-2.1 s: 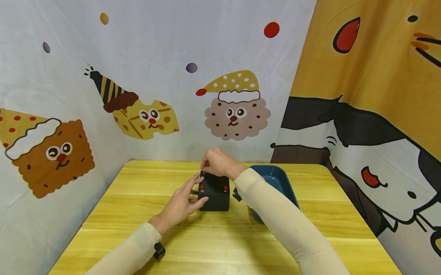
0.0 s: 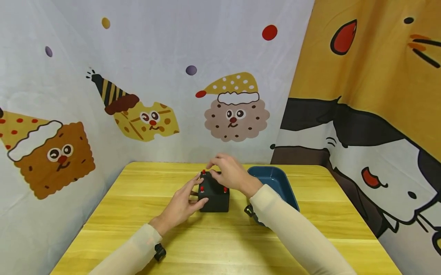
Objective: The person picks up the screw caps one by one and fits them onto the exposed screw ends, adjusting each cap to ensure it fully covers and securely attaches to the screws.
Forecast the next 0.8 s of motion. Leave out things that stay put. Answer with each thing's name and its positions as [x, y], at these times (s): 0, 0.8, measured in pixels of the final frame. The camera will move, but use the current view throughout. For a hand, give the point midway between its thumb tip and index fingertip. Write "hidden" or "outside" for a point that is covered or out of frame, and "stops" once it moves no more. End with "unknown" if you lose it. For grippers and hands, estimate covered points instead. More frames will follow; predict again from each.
right hand: [209, 172] [220, 176]

